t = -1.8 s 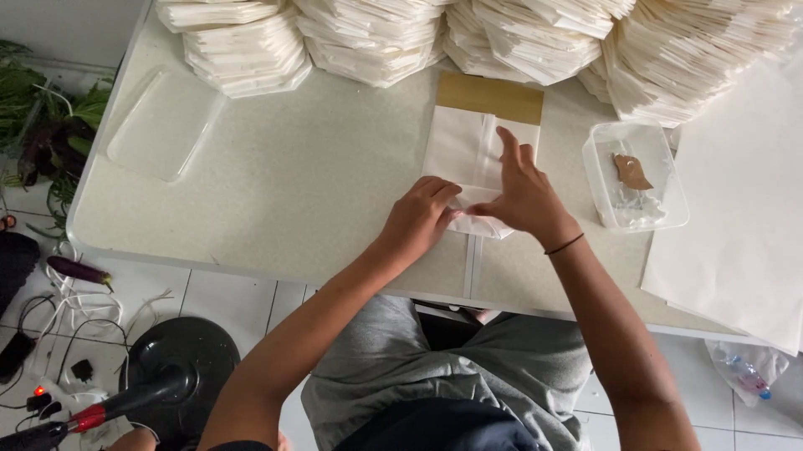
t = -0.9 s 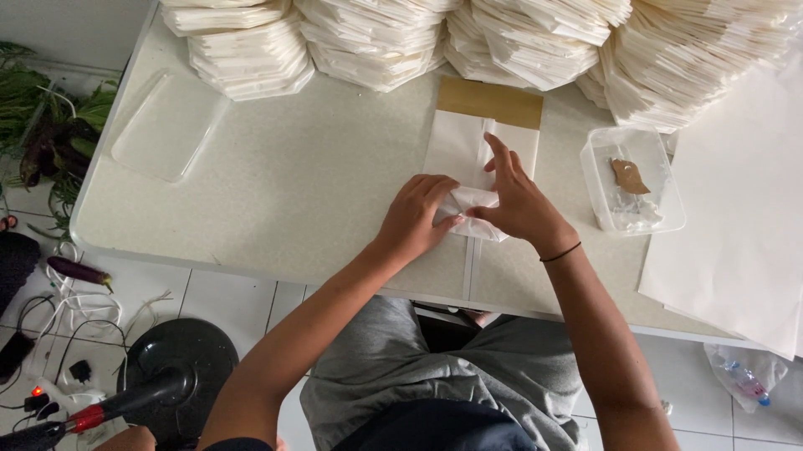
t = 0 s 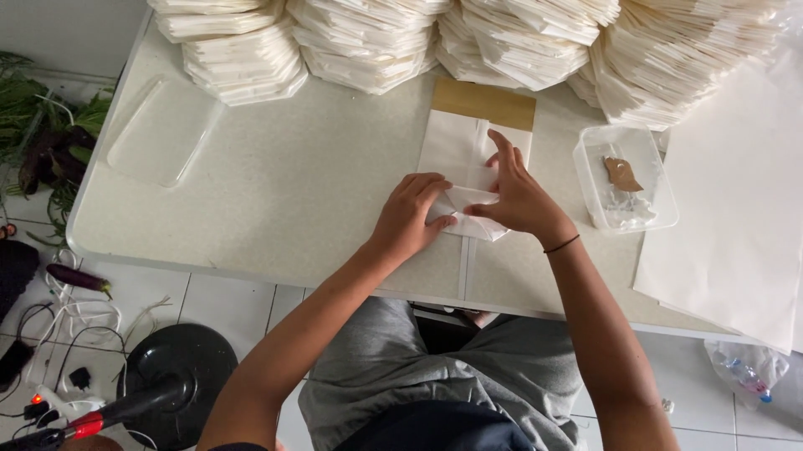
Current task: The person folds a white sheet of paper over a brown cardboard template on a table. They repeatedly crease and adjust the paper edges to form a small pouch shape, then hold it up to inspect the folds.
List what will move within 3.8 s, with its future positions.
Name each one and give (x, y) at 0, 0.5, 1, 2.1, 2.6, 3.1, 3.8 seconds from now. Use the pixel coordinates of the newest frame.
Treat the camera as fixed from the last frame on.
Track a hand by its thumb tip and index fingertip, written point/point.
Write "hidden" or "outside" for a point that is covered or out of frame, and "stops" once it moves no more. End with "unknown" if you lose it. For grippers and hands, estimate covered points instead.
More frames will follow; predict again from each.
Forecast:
left hand: (450, 219)/(449, 185) (453, 222)/(439, 188) (455, 220)/(442, 190) (452, 219)/(440, 188) (437, 223)/(441, 188) (446, 226)/(437, 178) (451, 258)/(448, 201)
right hand: (464, 214)/(490, 135) (496, 200)/(522, 126) (486, 202)/(514, 131) (461, 211)/(503, 143) (459, 210)/(503, 144) (462, 211)/(503, 145) (443, 270)/(472, 210)

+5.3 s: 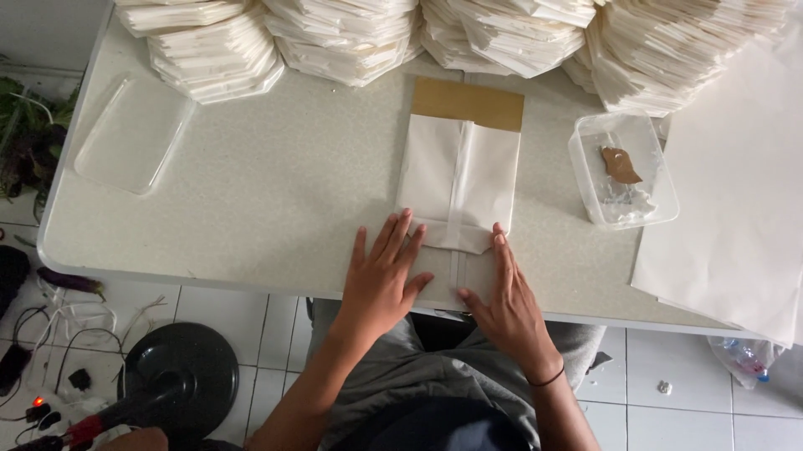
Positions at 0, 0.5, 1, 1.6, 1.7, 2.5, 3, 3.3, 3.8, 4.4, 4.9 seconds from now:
left hand: (433, 274)/(423, 227) (438, 277)/(429, 235) (434, 250)/(422, 221) (416, 232)/(416, 224) (416, 231)/(416, 223) (422, 237)/(418, 220) (420, 247)/(415, 224) (422, 252)/(423, 230) (440, 270)/(446, 248) (418, 273)/(422, 240) (418, 273)/(422, 248)
right hand: (454, 292)/(499, 232) (450, 293)/(496, 234) (480, 260)/(539, 218) (501, 225)/(557, 183) (505, 226)/(559, 184) (476, 247)/(530, 191) (474, 257)/(520, 191) (471, 262)/(525, 191) (443, 255)/(507, 190) (486, 262)/(524, 186) (483, 252)/(534, 187)

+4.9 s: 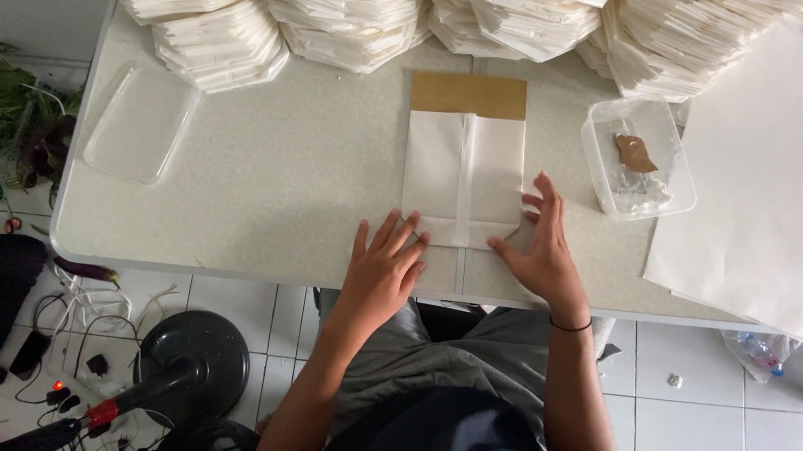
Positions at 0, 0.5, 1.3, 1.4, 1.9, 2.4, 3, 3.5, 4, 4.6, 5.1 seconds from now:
white paper pouch on brown cardboard template: (465, 158) (472, 154) (480, 62) (485, 41) (476, 36) (479, 47) (469, 38) (465, 36) (473, 35) (486, 40) (488, 43)
left hand: (423, 264)/(427, 239) (422, 269)/(432, 251) (465, 201)/(409, 107) (465, 180)/(410, 91) (470, 148)/(438, 96) (471, 151)/(440, 99) (468, 158)/(421, 83) (461, 161)/(417, 87) (471, 163)/(439, 95) (479, 164)/(451, 108) (474, 163)/(454, 116)
right hand: (490, 244)/(543, 177) (507, 236)/(581, 183) (550, 177)/(608, 118) (553, 159)/(611, 101) (486, 161)/(525, 102) (477, 157)/(519, 109) (496, 152)/(525, 106) (529, 139)/(581, 97) (535, 142)/(600, 100) (484, 166)/(545, 103) (469, 180)/(511, 118)

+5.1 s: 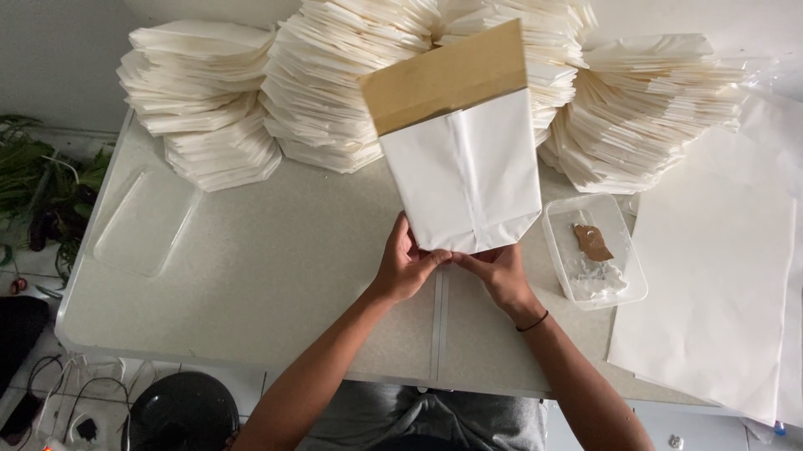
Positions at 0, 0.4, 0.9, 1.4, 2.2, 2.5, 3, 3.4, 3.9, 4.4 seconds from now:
white paper pouch on brown cardboard template: (459, 144) (465, 148) (457, 155) (416, 180) (424, 184) (402, 178) (403, 179) (412, 183) stops
left hand: (449, 251)/(430, 208) (442, 242)/(438, 211) (437, 241)/(429, 213) (372, 201)/(350, 189) (453, 279)/(445, 257) (444, 259)/(434, 247) (450, 277)/(448, 268) (462, 273)/(462, 266) (459, 281)/(459, 275) (453, 281)/(454, 274)
right hand: (449, 258)/(486, 201) (464, 254)/(490, 200) (458, 262)/(490, 204) (486, 238)/(515, 194) (500, 233)/(543, 193) (471, 252)/(514, 197) (483, 240)/(536, 193) (503, 234)/(561, 190) (526, 225)/(576, 188) (529, 223)/(580, 192)

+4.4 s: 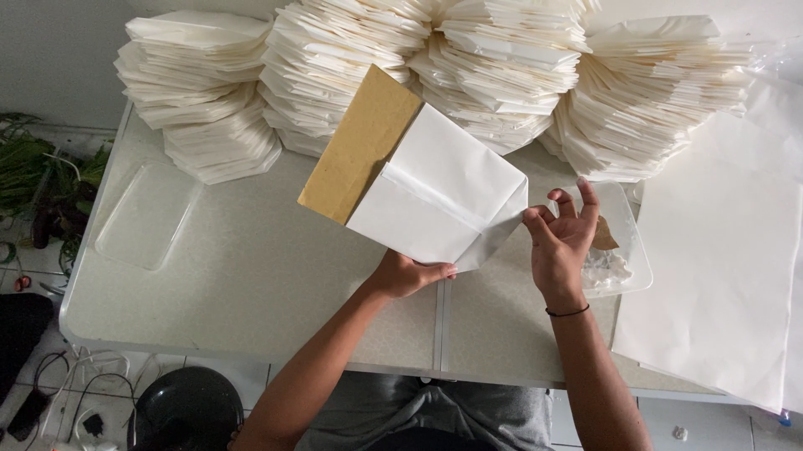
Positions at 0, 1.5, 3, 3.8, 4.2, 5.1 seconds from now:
white paper pouch on brown cardboard template: (417, 178) (442, 170) (411, 176) (457, 129) (453, 122) (459, 132)
left hand: (454, 273)/(455, 266) (444, 253)/(440, 244) (456, 274)/(460, 269) (454, 247)/(432, 202) (440, 235)/(412, 193) (440, 241)/(418, 191)
right hand: (530, 214)/(581, 182) (474, 228)/(516, 179) (506, 224)/(540, 185) (504, 224)/(549, 183) (495, 222)/(535, 181) (521, 214)/(575, 176)

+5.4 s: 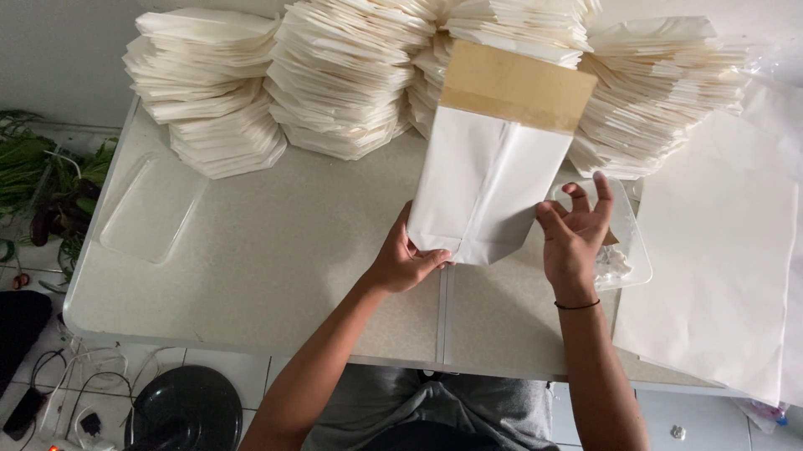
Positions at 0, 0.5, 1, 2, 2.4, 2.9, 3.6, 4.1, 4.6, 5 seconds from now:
white paper pouch on brown cardboard template: (493, 154) (516, 182) (490, 135) (512, 174) (515, 181) (476, 126) (447, 117) (419, 167) (426, 167) (417, 168)
left hand: (449, 252)/(436, 202) (450, 269)/(452, 214) (435, 241)/(422, 196) (441, 259)/(443, 209) (439, 262)/(446, 214) (437, 235)/(429, 210) (431, 222)/(420, 205) (375, 175)/(356, 172) (345, 179)/(350, 185) (327, 176)/(334, 176)
right hand: (544, 209)/(600, 177) (582, 199)/(638, 185) (508, 219)/(573, 174) (578, 198)/(634, 180) (589, 195)/(642, 183) (496, 229)/(556, 179) (483, 222)/(525, 183) (504, 209)/(536, 182) (511, 207)/(544, 180) (503, 210)/(535, 182)

